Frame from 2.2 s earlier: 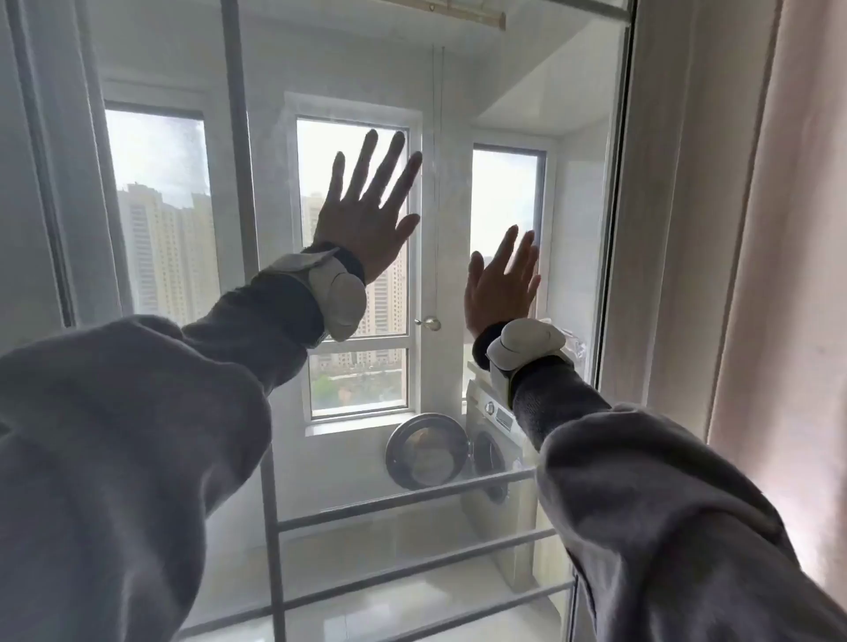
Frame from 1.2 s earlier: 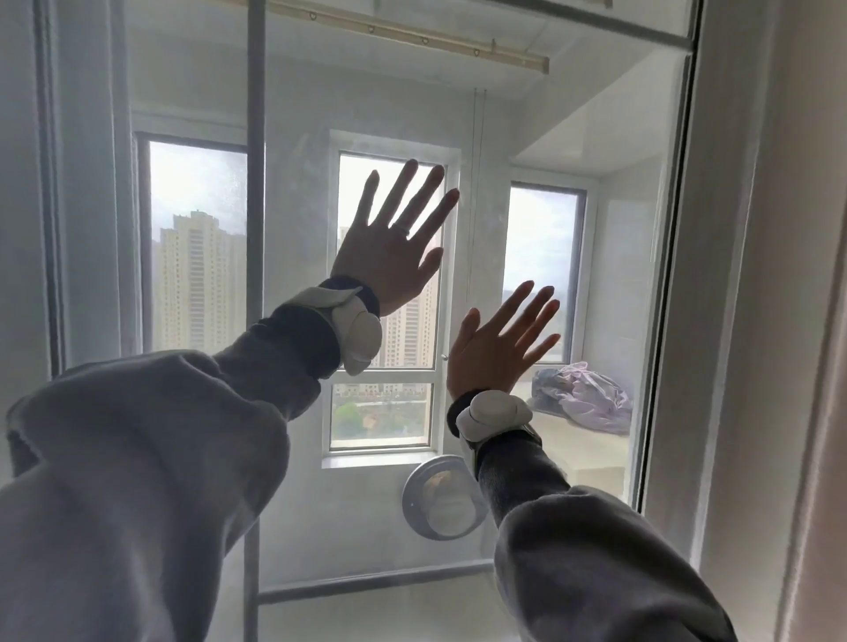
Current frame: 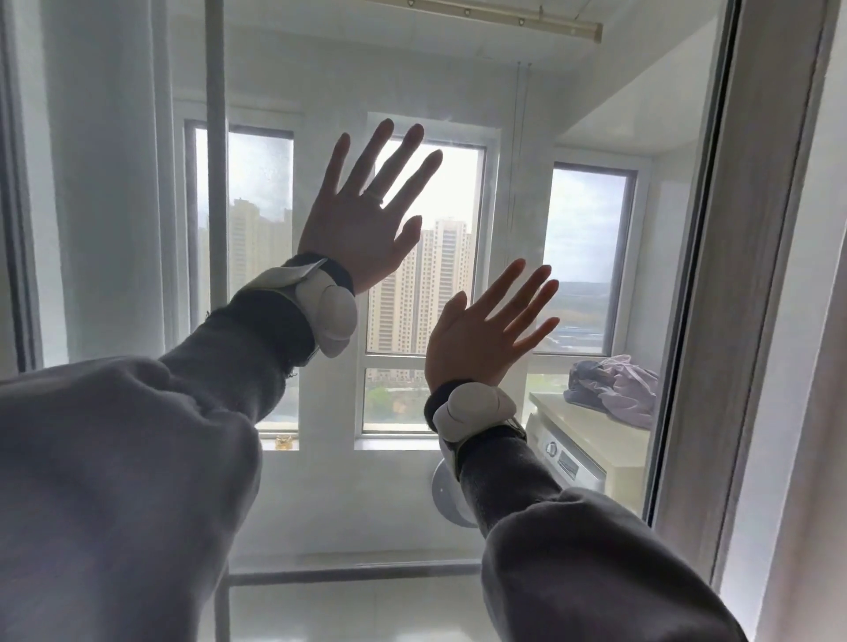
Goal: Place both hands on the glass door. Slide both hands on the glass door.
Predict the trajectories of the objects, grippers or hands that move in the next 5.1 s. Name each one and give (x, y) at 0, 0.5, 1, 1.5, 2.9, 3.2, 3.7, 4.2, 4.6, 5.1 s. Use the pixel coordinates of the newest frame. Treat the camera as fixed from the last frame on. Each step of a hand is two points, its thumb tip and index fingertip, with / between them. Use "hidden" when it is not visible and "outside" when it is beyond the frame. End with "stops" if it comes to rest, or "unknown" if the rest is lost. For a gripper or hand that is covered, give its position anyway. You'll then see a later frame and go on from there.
sliding glass door with gray frame: (364, 377) (353, 373) (322, 369) (251, 368) (95, 366) (64, 364) (16, 367) outside outside outside
left hand: (423, 212)/(432, 150) (405, 201)/(420, 147) (370, 202)/(383, 146) (295, 194)/(315, 140) (135, 189)/(154, 121) (101, 183)/(124, 117) (49, 179)/(72, 111) outside/(3, 102) outside outside
right hand: (464, 286)/(522, 263) (455, 285)/(514, 260) (425, 282)/(481, 258) (364, 283)/(421, 256) (226, 280)/(287, 250) (195, 277)/(258, 246) (153, 276)/(216, 244) (94, 272)/(162, 241) (26, 267)/(104, 235) outside/(38, 230)

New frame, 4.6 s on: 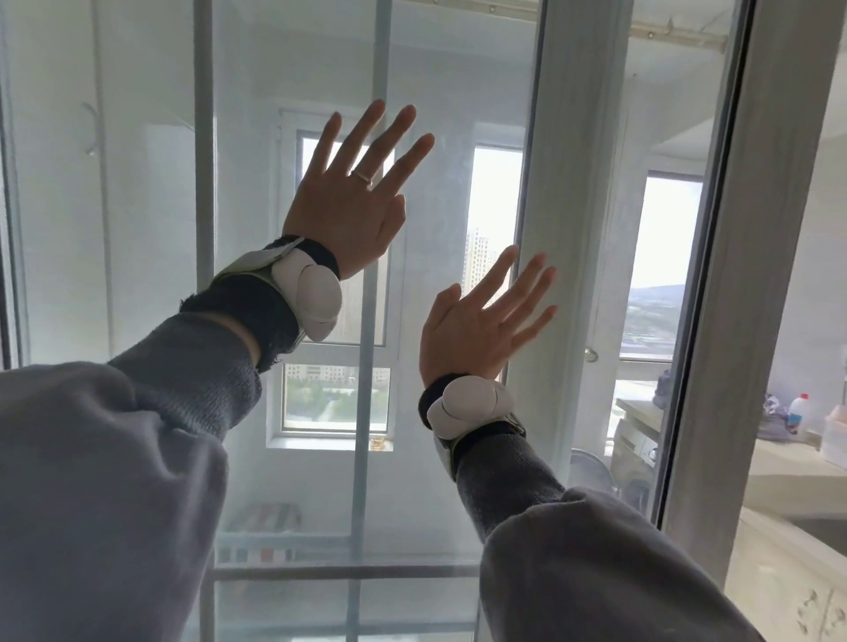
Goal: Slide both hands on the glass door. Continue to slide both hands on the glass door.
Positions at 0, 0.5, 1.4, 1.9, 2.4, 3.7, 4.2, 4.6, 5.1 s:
sliding glass door with gray frame: (347, 365) (294, 364) (215, 364) (161, 360) (119, 350) (139, 348) (202, 356) (257, 358) (321, 362)
left hand: (402, 191)/(424, 132) (347, 186)/(368, 127) (266, 181)/(288, 119) (210, 173)/(238, 113) (164, 159)/(196, 98) (174, 155)/(208, 86) (237, 164)/(266, 94) (304, 174)/(319, 102) (370, 182)/(382, 109)
right hand: (468, 282)/(518, 253) (415, 278)/(469, 249) (341, 275)/(396, 246) (292, 271)/(354, 240) (251, 256)/(316, 228) (253, 251)/(334, 227) (308, 253)/(383, 232) (360, 257)/(427, 236) (436, 276)/(482, 244)

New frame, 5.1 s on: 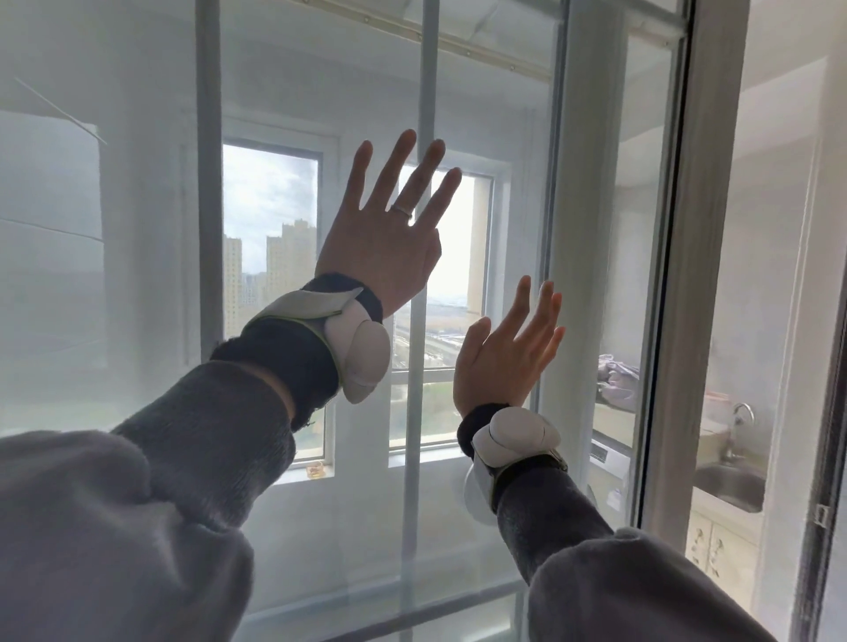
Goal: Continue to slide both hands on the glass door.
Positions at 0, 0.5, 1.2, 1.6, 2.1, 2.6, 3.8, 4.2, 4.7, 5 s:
sliding glass door with gray frame: (384, 406) (430, 403) (488, 398) (515, 395) (542, 391) (584, 388) (661, 384) (684, 385) (710, 382) (728, 380)
left hand: (439, 225)/(453, 156) (481, 232)/(497, 167) (536, 238)/(552, 181) (565, 241)/(578, 187) (600, 247)/(609, 193) (639, 252)/(652, 201) (710, 261)/(722, 217) (732, 263)/(746, 220) (753, 264)/(762, 224) (761, 267)/(771, 227)
right hand: (494, 312)/(526, 280) (534, 315)/(561, 282) (586, 316)/(607, 284) (603, 317)/(625, 287) (630, 323)/(653, 289) (673, 330)/(688, 292) (743, 323)/(748, 296) (762, 329)/(766, 299) (785, 321)/(781, 298) (819, 317)/(792, 297)

